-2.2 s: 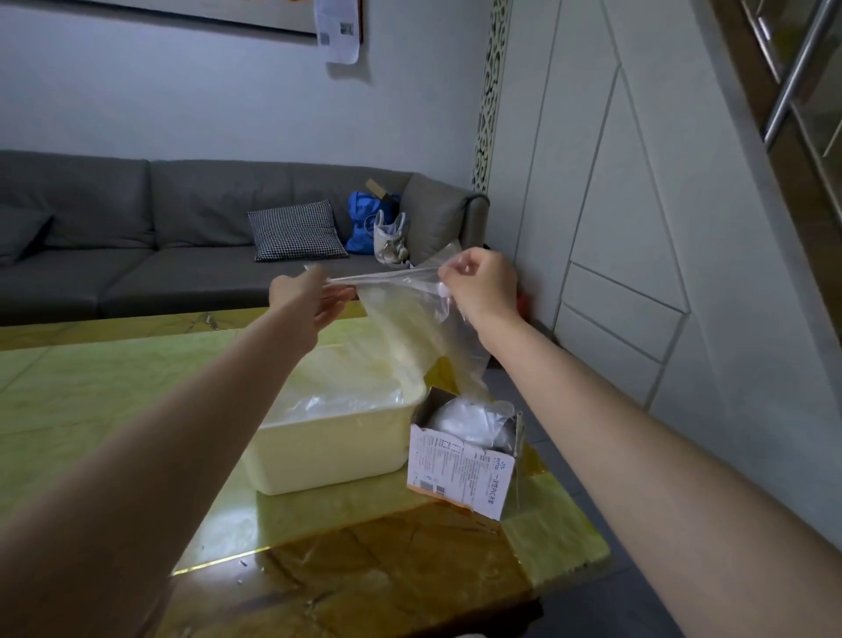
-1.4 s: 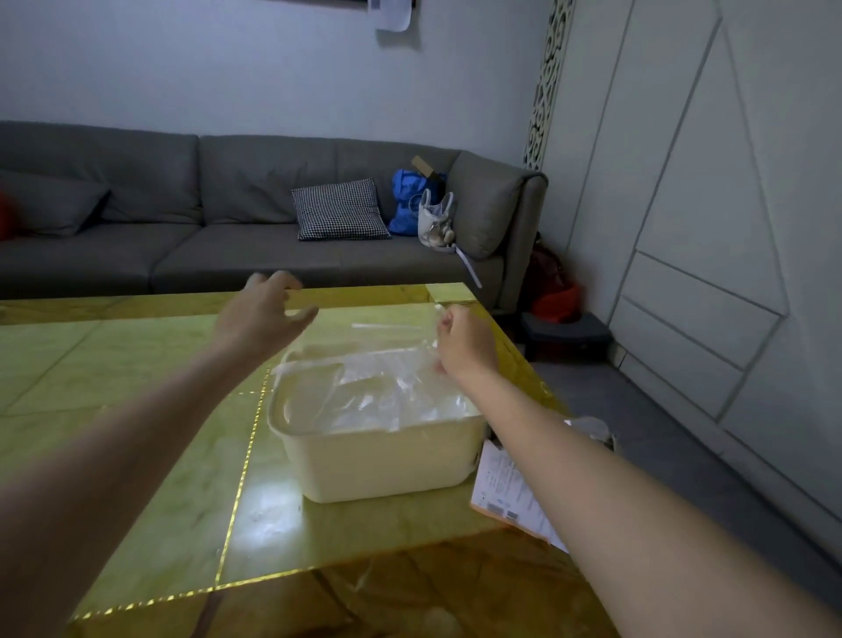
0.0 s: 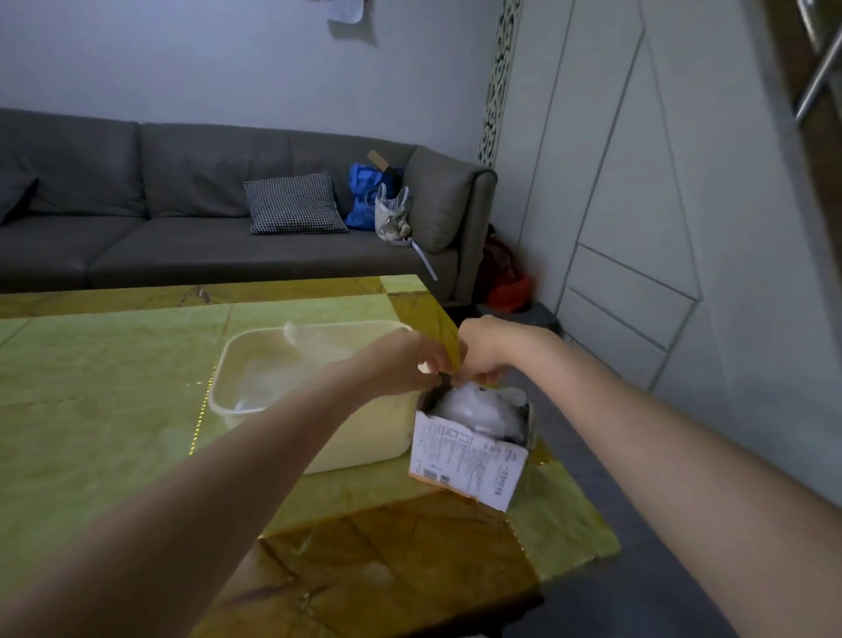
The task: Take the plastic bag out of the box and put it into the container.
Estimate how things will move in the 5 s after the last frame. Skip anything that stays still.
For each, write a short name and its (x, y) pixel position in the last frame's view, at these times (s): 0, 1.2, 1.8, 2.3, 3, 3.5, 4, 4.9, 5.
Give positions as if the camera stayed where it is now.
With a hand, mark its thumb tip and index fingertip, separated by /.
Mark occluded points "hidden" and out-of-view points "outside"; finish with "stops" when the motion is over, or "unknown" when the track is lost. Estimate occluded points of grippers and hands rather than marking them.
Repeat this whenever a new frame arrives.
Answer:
clear plastic bag: hidden (465, 360) (407, 320) (393, 313) (339, 324) (343, 373) (328, 387) hidden hidden
left hand: (437, 377)/(446, 369) (476, 279)/(470, 286) (350, 222)/(356, 215) (400, 274)/(407, 278) (249, 284)/(247, 282) (310, 406)/(336, 360) (281, 403)/(301, 372) (448, 350)/(450, 360) (446, 336)/(451, 347)
right hand: (455, 384)/(469, 374) (476, 420)/(459, 425) (425, 329)/(428, 322) (393, 242)/(396, 254) (429, 263)/(425, 268) (391, 334)/(385, 310) (370, 395)/(365, 372) (470, 361)/(468, 381) (484, 412)/(466, 421)

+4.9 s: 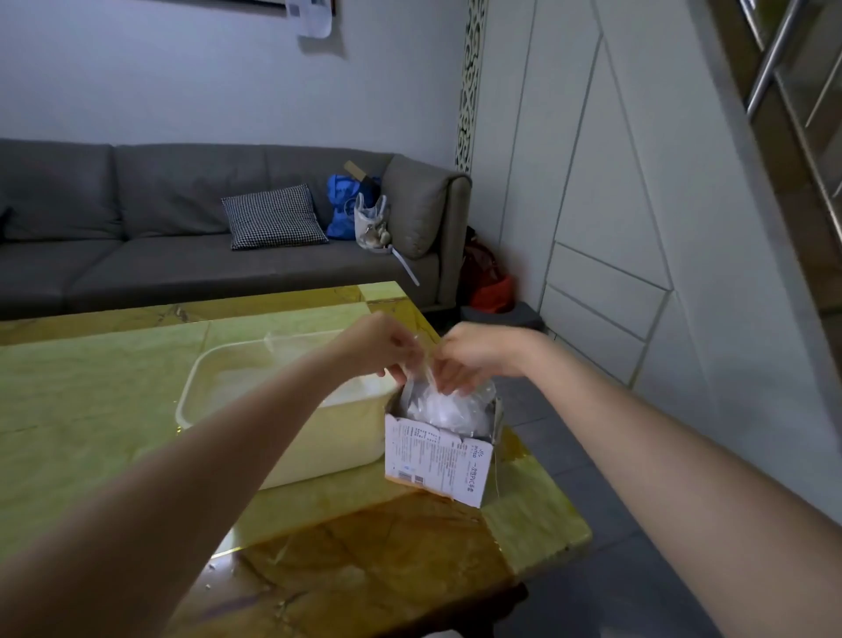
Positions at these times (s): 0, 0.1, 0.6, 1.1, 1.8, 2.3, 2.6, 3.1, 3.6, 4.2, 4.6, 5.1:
clear plastic bag: (428, 381) (418, 389) (404, 285) (334, 277) (294, 373) (298, 381) (298, 381) hidden hidden hidden hidden hidden
clear plastic bag: hidden hidden hidden hidden hidden hidden hidden (452, 394) (428, 386) (404, 317) (353, 313) (297, 331)
left hand: (412, 353)/(415, 363) (409, 340)/(415, 350) (331, 235)/(356, 252) (376, 304)/(378, 314) (295, 394)/(312, 352) (299, 384)/(305, 355) (371, 335)/(382, 323) (432, 395)/(440, 378) (418, 335)/(415, 333) (337, 230)/(347, 255) (352, 245)/(342, 262) (227, 329)/(204, 337)
right hand: (434, 363)/(433, 382) (451, 412)/(434, 422) (463, 235)/(412, 282) (372, 238)/(373, 249) (364, 343)/(359, 337) (344, 367)/(336, 370) (399, 331)/(413, 331) (451, 364)/(457, 361) (468, 389)/(455, 401) (445, 217)/(401, 280) (401, 252)/(405, 262) (367, 282)/(362, 287)

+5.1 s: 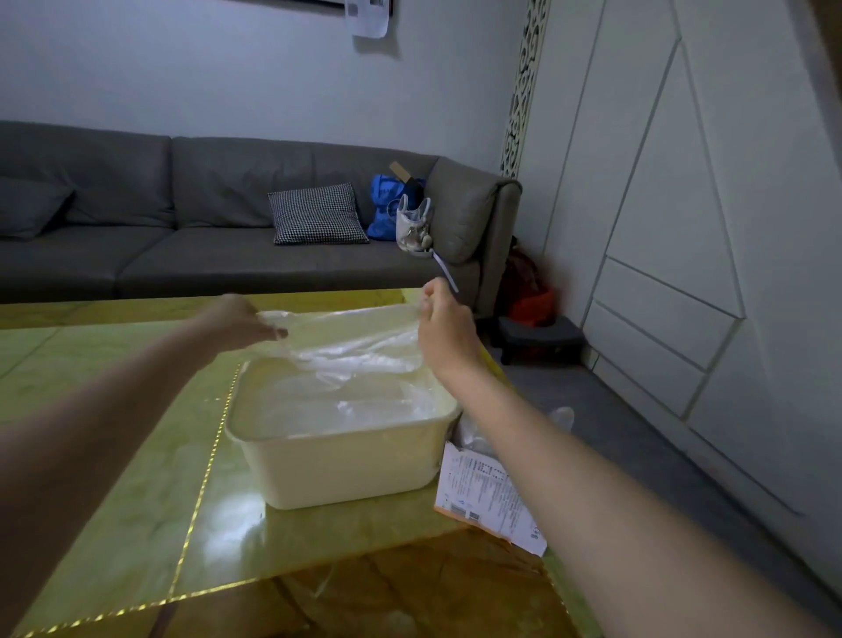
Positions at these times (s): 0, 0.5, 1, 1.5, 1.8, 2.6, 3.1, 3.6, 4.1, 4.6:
clear plastic bag: (355, 342) (377, 402) (364, 404) hidden hidden hidden hidden hidden hidden hidden
clear plastic bag: hidden hidden hidden (505, 391) (501, 397) (437, 308) (352, 333) (364, 395) (350, 404) hidden
left hand: (279, 333)/(254, 339) (352, 426)/(363, 375) (335, 352)/(335, 353) (482, 396)/(485, 388) (488, 377)/(471, 390) (394, 228)/(401, 258) (293, 290)/(276, 317) (336, 431)/(349, 378) (315, 431)/(310, 407) (471, 442)/(485, 410)
right hand: (433, 293)/(425, 298) (406, 345)/(381, 324) (408, 340)/(427, 346) (492, 350)/(493, 369) (513, 336)/(506, 389) (469, 287)/(470, 287) (438, 277)/(435, 286) (424, 350)/(400, 307) (395, 420)/(379, 391) (507, 391)/(492, 412)

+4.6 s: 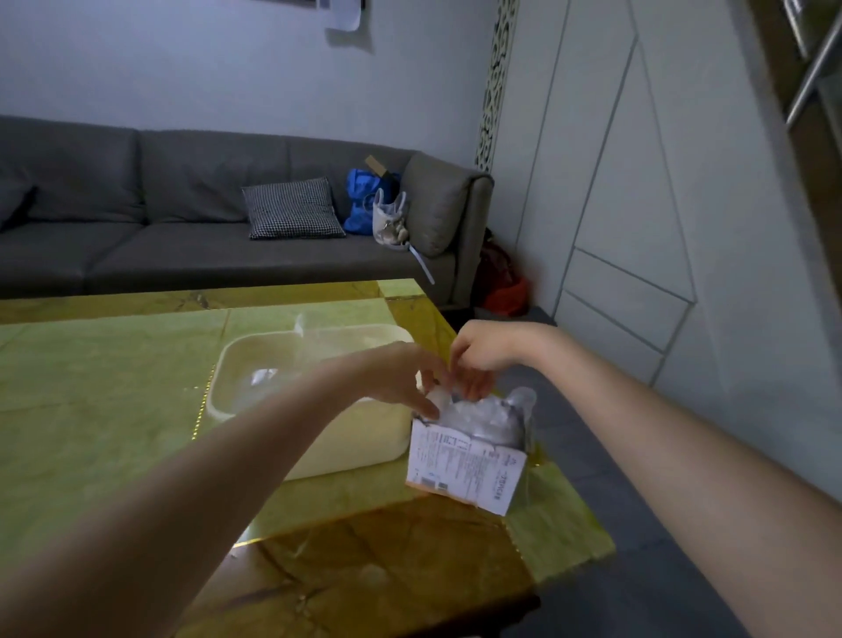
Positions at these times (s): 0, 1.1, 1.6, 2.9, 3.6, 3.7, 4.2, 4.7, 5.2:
clear plastic bag: hidden (430, 302) (360, 278) (336, 382) hidden hidden hidden hidden hidden
clear plastic bag: hidden hidden hidden hidden (451, 408) (451, 402) (457, 371) (447, 365) (430, 305)
left hand: (437, 411)/(450, 384) (388, 243)/(382, 248) (229, 256)/(233, 266) (291, 379)/(306, 347) (441, 377)/(436, 375) (441, 359)/(435, 360) (424, 316)/(420, 329) (403, 304)/(410, 317) (366, 261)/(384, 274)
right hand: (470, 365)/(457, 385) (433, 256)/(442, 262) (438, 239)/(433, 243) (377, 354)/(377, 340) (489, 433)/(476, 438) (487, 437)/(479, 437) (465, 395)/(448, 371) (439, 385)/(466, 367) (461, 404)/(464, 398)

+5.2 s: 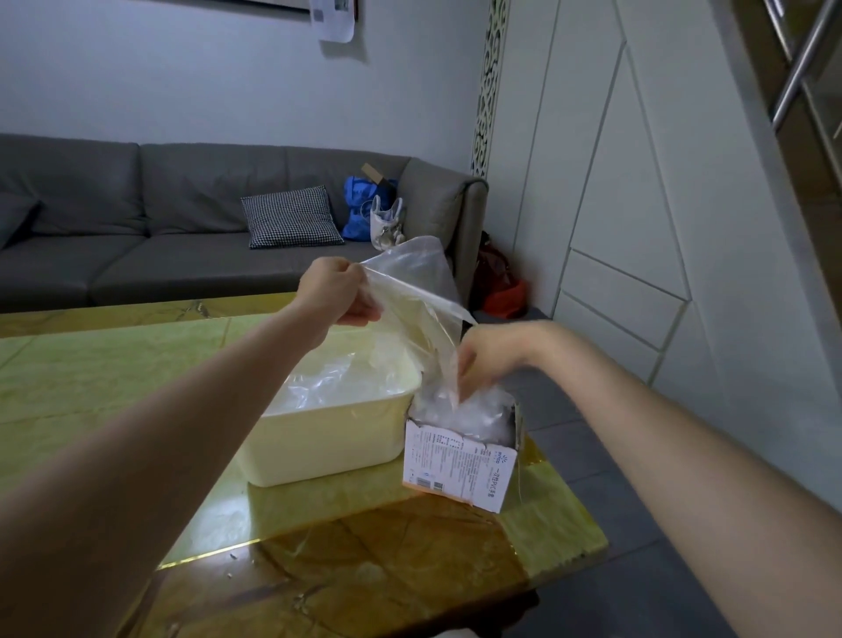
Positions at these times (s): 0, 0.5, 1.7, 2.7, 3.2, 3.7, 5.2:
clear plastic bag: (418, 309) (425, 324) (347, 387) hidden hidden hidden hidden
clear plastic bag: hidden hidden hidden (452, 392) (451, 275) (409, 287) (324, 363)
left hand: (355, 268)/(372, 280) (404, 296)/(390, 299) (320, 414)/(330, 357) (430, 364)/(423, 365) (405, 282)/(411, 300) (380, 298)/(386, 310) (322, 380)/(323, 312)
right hand: (451, 404)/(453, 398) (409, 262)/(411, 263) (342, 354)/(333, 341) (450, 349)/(443, 366) (445, 371)/(439, 412) (441, 247)/(427, 287) (381, 336)/(378, 336)

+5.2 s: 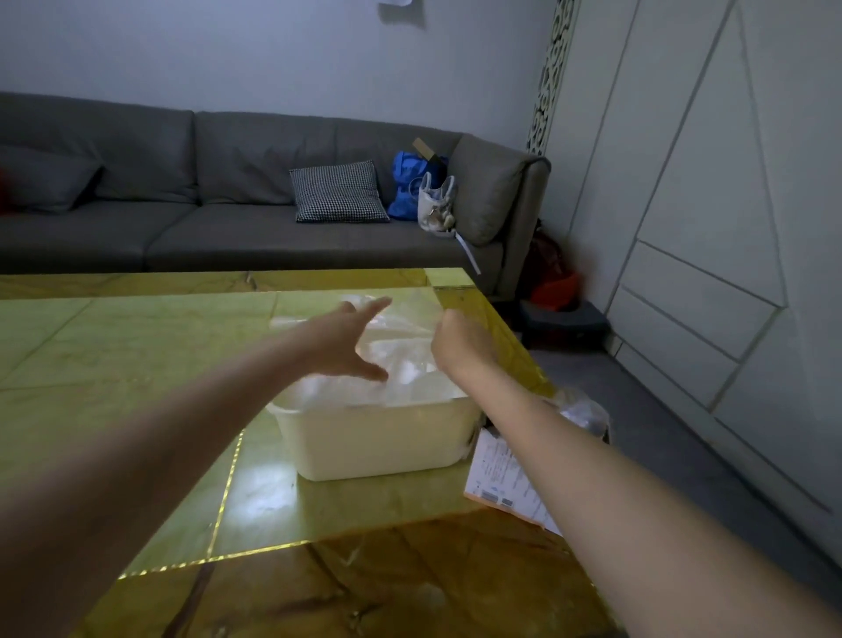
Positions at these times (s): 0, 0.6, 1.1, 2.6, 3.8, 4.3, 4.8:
clear plastic bag: (388, 355) (385, 387) (391, 385) hidden hidden hidden hidden
clear plastic bag: hidden hidden hidden (528, 343) (382, 309) (408, 375) (381, 387)
left hand: (385, 375)/(388, 297) (349, 410)/(364, 347) (398, 354)/(409, 347) (466, 249)/(480, 269) (283, 267)/(291, 283) (351, 408)/(393, 348) (338, 410)/(355, 362)
right hand: (451, 329)/(445, 328) (424, 397)/(409, 376) (456, 361)/(456, 357) (554, 308)/(551, 337) (478, 291)/(467, 307) (458, 325)/(446, 313) (423, 391)/(419, 372)

